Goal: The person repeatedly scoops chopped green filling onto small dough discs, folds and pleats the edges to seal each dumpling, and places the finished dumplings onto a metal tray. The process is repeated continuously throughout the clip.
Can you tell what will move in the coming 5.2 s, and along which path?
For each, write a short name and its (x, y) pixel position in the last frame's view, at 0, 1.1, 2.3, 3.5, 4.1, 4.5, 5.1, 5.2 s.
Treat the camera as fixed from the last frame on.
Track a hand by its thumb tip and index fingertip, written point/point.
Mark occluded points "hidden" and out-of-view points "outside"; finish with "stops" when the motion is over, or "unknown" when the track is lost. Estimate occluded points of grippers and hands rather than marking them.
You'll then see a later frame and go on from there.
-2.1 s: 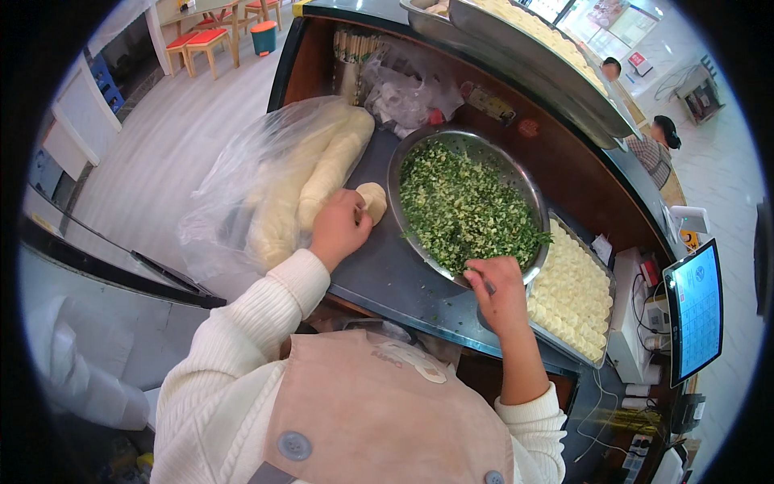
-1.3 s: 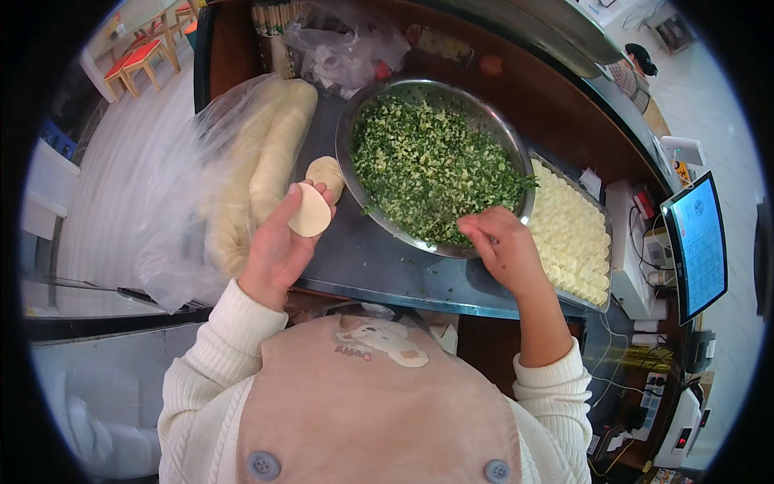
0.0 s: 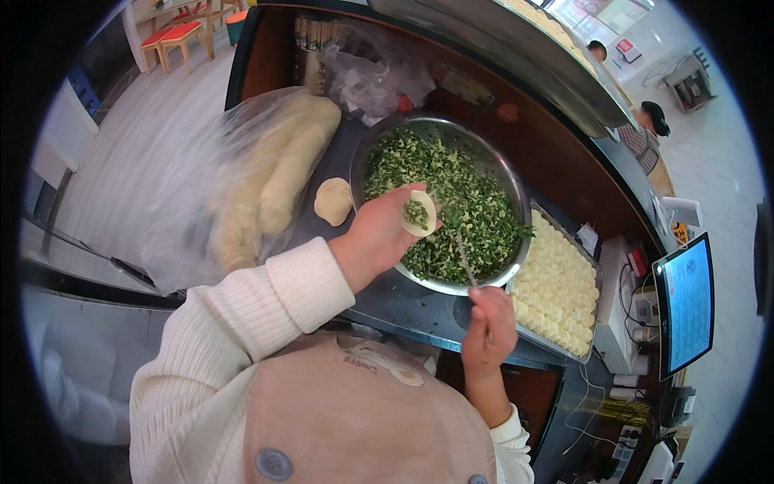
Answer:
metal spoon: (463, 257) (438, 289) stops
round dumpling wrapper: (418, 214) (457, 253) (471, 314) (453, 279) (452, 258) (459, 271) (470, 287) (465, 289)
left hand: (403, 189)/(424, 191) (455, 222)/(480, 237) (481, 292)/(508, 283) (455, 314)/(476, 261) (442, 243)/(432, 246) (450, 277)/(437, 299) (475, 323)/(476, 294) (476, 334)/(483, 289)
right hand: (468, 303)/(472, 291) (467, 257)/(476, 247) (484, 325)/(490, 272) (493, 276)/(444, 238) (480, 258)/(452, 244) (465, 286)/(459, 272) (467, 301)/(468, 293) (473, 302)/(476, 292)

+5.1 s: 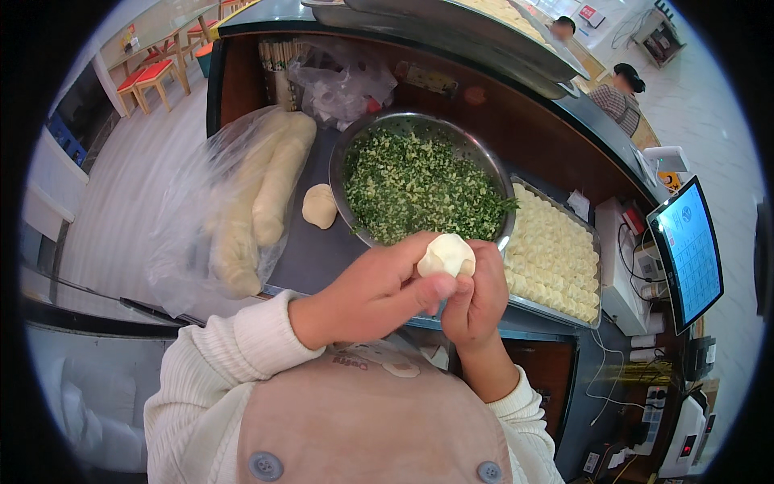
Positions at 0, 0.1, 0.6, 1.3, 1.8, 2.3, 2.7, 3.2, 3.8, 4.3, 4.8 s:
round dumpling wrapper: (447, 257) (444, 260) (447, 278) (596, 255) (585, 251) (587, 250) hidden hidden hidden hidden hidden
left hand: (455, 288)/(455, 263) (460, 299)/(462, 257) (444, 297)/(457, 246) (346, 293)/(344, 292) (336, 298)/(333, 294) (342, 298)/(338, 292) (353, 292)/(350, 288) (359, 302)/(355, 297) stops
right hand: (448, 271)/(449, 264) (454, 271)/(457, 262) (450, 273)/(453, 254) (603, 250)/(602, 256) (591, 246)/(592, 250) (592, 245)/(592, 250) (645, 257)/(644, 253) (537, 235)/(539, 233) (526, 207)/(522, 202) (515, 211)/(513, 203) (519, 206)/(518, 203)

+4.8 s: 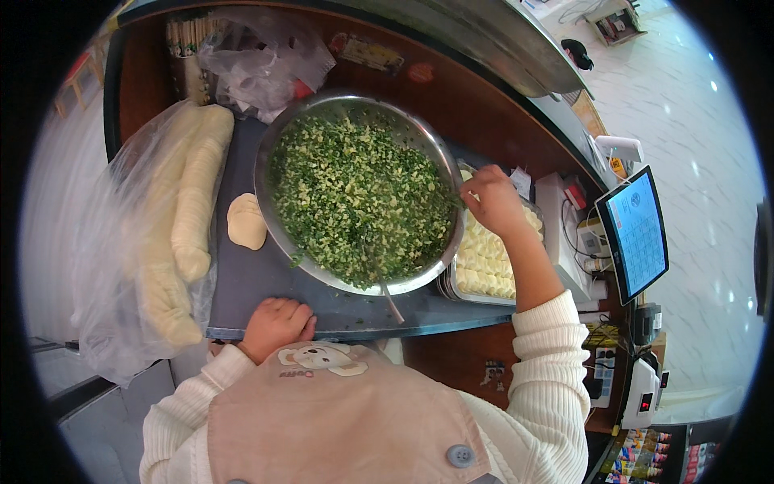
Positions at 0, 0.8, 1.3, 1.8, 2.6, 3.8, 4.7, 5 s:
small green sprig: (463, 200) (521, 236) (503, 228) (503, 231) (505, 232) (505, 232) (506, 225) (513, 232)
left hand: (310, 320)/(304, 318) (300, 319)/(296, 314) (296, 317)/(292, 313) (299, 317)/(294, 314) (299, 317)/(294, 313) (315, 317)/(305, 317) (296, 311)/(292, 309) (316, 324)/(313, 318)
right hand: (467, 197)/(466, 193) (518, 240)/(518, 241) (500, 233)/(500, 234) (498, 234)/(499, 236) (533, 258)/(537, 256) (523, 295)/(527, 301) (530, 283)/(526, 277) (537, 289)/(531, 281)

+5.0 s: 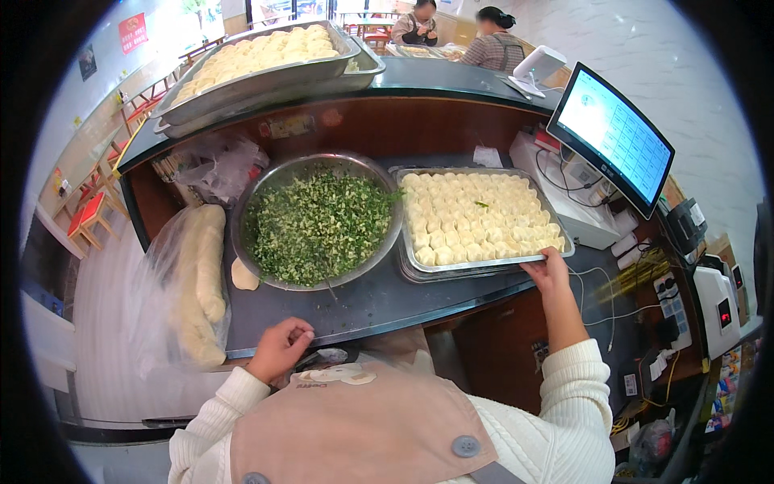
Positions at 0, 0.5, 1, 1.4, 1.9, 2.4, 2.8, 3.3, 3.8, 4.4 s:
metal spoon: (328, 283) (328, 283) (328, 283) (328, 283) (328, 283) (328, 283) (329, 286) (320, 260) (328, 268) (338, 269)
metal tray of dumplings: (480, 217) (520, 244) (493, 32) (253, 21) (230, 40) (208, 84) stops
round dumpling wrapper: hidden hidden hidden hidden hidden (227, 274) (250, 265) (225, 286) (219, 272) (228, 258)
small green sprig: (481, 203) (535, 229) (519, 25) hidden hidden hidden hidden hidden hidden hidden
left hand: (310, 335)/(309, 333) (448, 291)/(448, 286) (367, 1)/(370, 7) (175, 45)/(180, 46) (167, 79)/(172, 76) (205, 255)/(207, 254) (261, 274)/(249, 265) (212, 283)/(221, 274) (203, 263)/(218, 254) (215, 247)/(232, 240)
right hand: (542, 248)/(537, 244) (599, 294)/(592, 284) (647, 138)/(627, 122) (397, 15)/(387, 12) (346, 27)/(344, 37) (378, 258)/(380, 249) (331, 292)/(324, 280) (334, 256)/(331, 251) (348, 258)/(340, 266) (354, 259)/(351, 266)

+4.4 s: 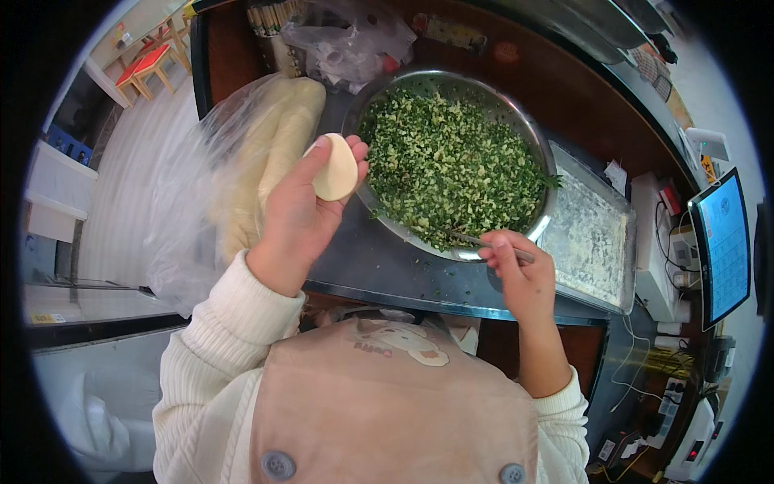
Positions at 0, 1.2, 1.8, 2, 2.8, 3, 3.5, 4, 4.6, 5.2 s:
metal spoon: (479, 243) (477, 230) (466, 255) stops
round dumpling wrapper: (334, 167) (428, 190) (457, 220) (454, 228) (482, 308) (493, 312) (472, 335) (455, 289) (469, 248) (477, 279)
left hand: (316, 143)/(342, 140) (410, 164)/(436, 162) (448, 188)/(484, 192) (468, 228)/(487, 215) (518, 314)/(526, 289) (497, 286)/(521, 279) (476, 292)/(527, 279) (464, 287)/(506, 251) (451, 241)/(439, 239) (460, 283)/(449, 314)
right hand: (497, 237)/(483, 238) (468, 224)/(467, 207) (473, 212)/(484, 203) (479, 221)/(491, 214) (525, 302)/(522, 265) (508, 338)/(509, 251) (503, 276)/(437, 247) (461, 301)/(433, 220) (507, 224)/(477, 215) (478, 285)/(481, 273)

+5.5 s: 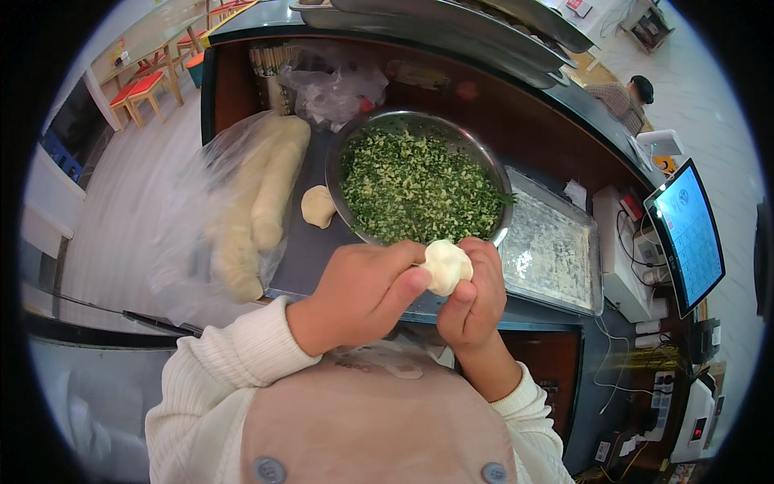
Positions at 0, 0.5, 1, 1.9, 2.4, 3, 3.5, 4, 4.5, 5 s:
metal spoon: (432, 261) (432, 261) (432, 261) (432, 261) (436, 259) (451, 214) (444, 251) (455, 225) (428, 243) (448, 213)
round dumpling wrapper: (445, 267) (433, 275) (516, 259) hidden hidden hidden hidden hidden hidden hidden
round dumpling wrapper: hidden hidden (344, 202) (322, 198) (305, 210) (313, 242) (297, 229) (371, 217) (393, 205) (385, 208)
left hand: (426, 277)/(426, 268) (436, 302)/(446, 250) (413, 289)/(417, 246) (330, 221)/(321, 205) (300, 210)/(301, 204) (306, 227)/(323, 224) (284, 213)/(305, 209) (355, 193)/(381, 195) (377, 190)/(398, 185) (371, 185)/(394, 182)
right hand: (444, 277)/(446, 267) (441, 281)/(448, 260) (524, 254)/(518, 256) (512, 268)/(513, 271) (441, 285)/(442, 266) (466, 221)/(461, 213) (468, 254)/(460, 252) (498, 239)/(480, 237) (451, 292)/(448, 277) (476, 248)/(470, 239)

